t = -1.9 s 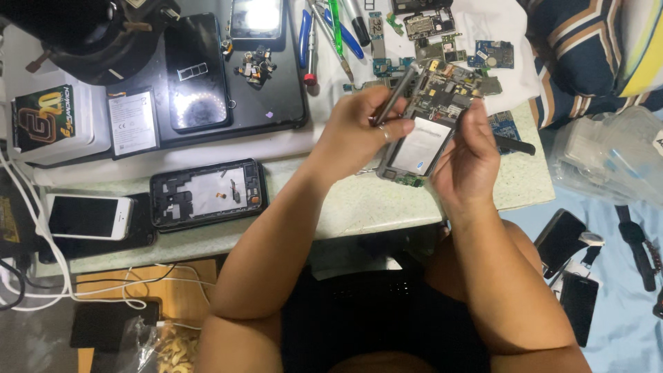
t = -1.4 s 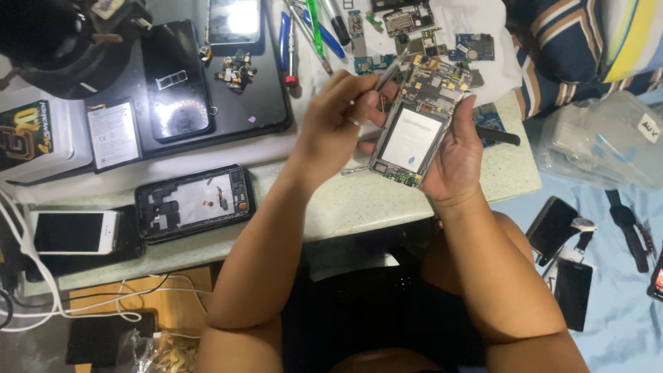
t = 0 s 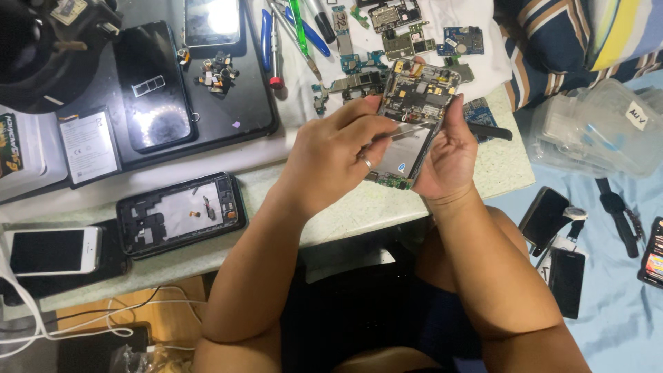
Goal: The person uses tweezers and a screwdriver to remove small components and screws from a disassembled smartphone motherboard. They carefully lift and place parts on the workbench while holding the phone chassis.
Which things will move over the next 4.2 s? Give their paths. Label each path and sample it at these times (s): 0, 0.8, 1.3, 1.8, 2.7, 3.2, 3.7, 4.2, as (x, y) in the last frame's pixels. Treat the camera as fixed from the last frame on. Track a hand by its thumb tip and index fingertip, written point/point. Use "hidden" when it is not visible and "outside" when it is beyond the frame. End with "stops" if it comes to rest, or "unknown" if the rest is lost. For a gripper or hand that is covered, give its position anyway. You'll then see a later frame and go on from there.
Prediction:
metal tweezers: (394, 134) (388, 132) (386, 130) (385, 131) (380, 135) (381, 133) (347, 82) (284, 85)
left hand: (385, 142)/(388, 127) (379, 140)/(384, 125) (378, 139)/(384, 124) (378, 139)/(381, 123) (376, 143)/(378, 127) (375, 140)/(376, 127) (337, 93)/(334, 86) (286, 98)/(284, 81)
right hand: (461, 96)/(410, 79) (453, 94)/(404, 86) (452, 93)/(403, 85) (454, 91)/(399, 77) (450, 97)/(401, 77) (445, 93)/(396, 88) (471, 97)/(404, 82) (430, 125)/(401, 105)

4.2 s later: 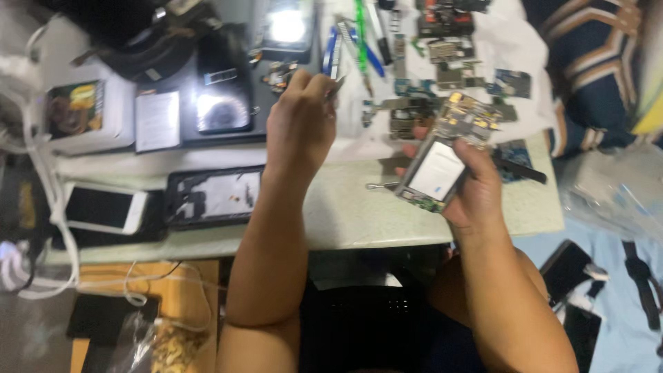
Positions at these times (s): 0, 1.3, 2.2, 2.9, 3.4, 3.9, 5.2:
opened smartphone chassis with motherboard and battery: (445, 151) (427, 141) (426, 140) (415, 144) (408, 150) (415, 147) (418, 149)
metal tweezers: (335, 88) hidden hidden hidden hidden (314, 97) (314, 97)
silver precision tool with ribbed handle: (355, 62) (355, 62) (355, 62) (323, 87) (301, 105) (346, 160) (362, 191)
left hand: (330, 102)/(331, 87) (333, 85)/(324, 83) (313, 27)/(320, 28) (336, 38)/(332, 33) (328, 100)/(330, 85) (370, 150)/(371, 141) (389, 172)/(381, 163)
right hand: (462, 144)/(435, 123) (430, 139)/(416, 116) (426, 135)/(415, 113) (411, 141)/(399, 120) (429, 132)/(389, 123) (471, 117)/(399, 120) (474, 134)/(402, 123)

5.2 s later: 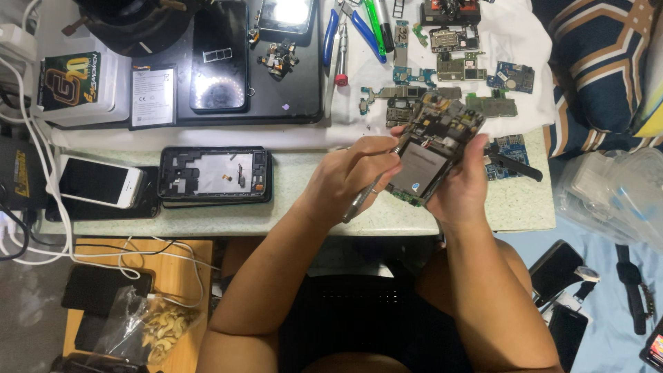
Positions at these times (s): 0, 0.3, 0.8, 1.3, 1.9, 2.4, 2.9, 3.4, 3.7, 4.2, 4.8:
silver precision tool with ribbed handle: (370, 186) (384, 195) (361, 185) (364, 188) (366, 186) (375, 198) (394, 213) stops
left hand: (399, 170)/(392, 159) (401, 178)/(391, 175) (397, 169)/(384, 164) (397, 173)/(386, 164) (399, 175)/(387, 165) (406, 175)/(397, 175) (405, 181)/(392, 194) (404, 184)/(395, 193) (403, 175)/(397, 188) (400, 186)/(392, 192) (400, 186)/(392, 193)
right hand: (490, 139)/(417, 120) (482, 141)/(409, 131) (490, 138)/(429, 121) (501, 130)/(426, 120) (489, 137)/(432, 121) (496, 144)/(421, 129) (500, 137)/(425, 127) (498, 132)/(428, 123) (499, 129)/(418, 129) (492, 125)/(422, 121) (485, 128)/(414, 129)

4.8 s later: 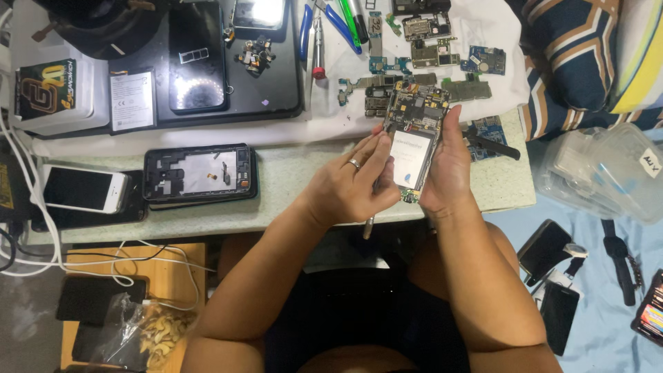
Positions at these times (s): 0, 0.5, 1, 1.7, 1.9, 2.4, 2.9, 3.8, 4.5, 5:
opened smartphone chassis with motherboard and battery: (413, 141) (409, 141) (406, 143) (400, 144) (401, 144) (399, 141) (402, 138) (403, 139) (407, 144) (406, 144)
silver precision tool with ribbed handle: (377, 192) (359, 187) (359, 176) (381, 188) (380, 187) (385, 192) (396, 198) stops
left hand: (383, 170)/(375, 178) (385, 160)/(375, 159) (387, 161)/(375, 159) (398, 175)/(399, 166) (392, 182)/(399, 167) (402, 170)/(388, 175) (406, 180)/(398, 186) (408, 183)/(399, 191) (413, 177)/(398, 184) (418, 176)/(403, 180)
right hand: (464, 108)/(395, 113) (460, 110)/(401, 103) (456, 110)/(400, 105) (453, 110)/(382, 114) (454, 111)/(384, 115) (460, 114)/(380, 118) (464, 117)/(383, 126) (464, 114)/(385, 123) (467, 116)/(390, 119) (465, 115)/(388, 118)

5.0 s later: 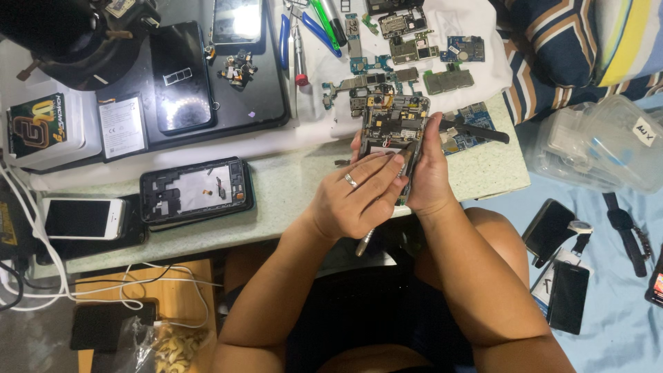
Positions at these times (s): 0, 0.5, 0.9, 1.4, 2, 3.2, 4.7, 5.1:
silver precision tool with ribbed handle: (384, 204) (390, 198) (387, 201) (388, 201) (349, 201) (304, 164) (303, 86) (301, 101)
left hand: (402, 178)/(388, 184) (401, 177)/(387, 190) (403, 173)/(385, 183) (405, 180)/(387, 188) (370, 155)/(356, 171) (302, 174)/(300, 157) (332, 80)/(341, 74) (336, 99)/(337, 95)

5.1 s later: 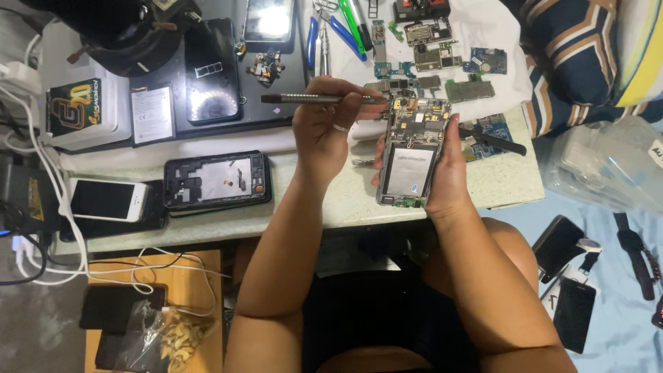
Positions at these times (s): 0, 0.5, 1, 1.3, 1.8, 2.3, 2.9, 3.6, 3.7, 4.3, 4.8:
silver precision tool with ribbed handle: (323, 98) (330, 101) (332, 83) (331, 83) (337, 87) (327, 84) stops
left hand: (357, 98)/(357, 95) (363, 100)/(361, 96) (351, 82)/(356, 89) (350, 81)/(354, 86) (351, 87)/(356, 95) (356, 85)/(354, 90) (353, 81)/(351, 88) (350, 83)/(352, 92) (351, 84)/(351, 92) (358, 87)/(356, 92) (365, 93)/(359, 96)
right hand: (464, 117)/(395, 124) (464, 117)/(393, 124) (466, 118)/(394, 126) (465, 118)/(393, 128) (459, 119)/(390, 135) (460, 117)/(391, 126) (457, 116)/(388, 125) (454, 117)/(386, 136) (455, 117)/(385, 134) (458, 116)/(386, 130) (453, 116)/(384, 125)

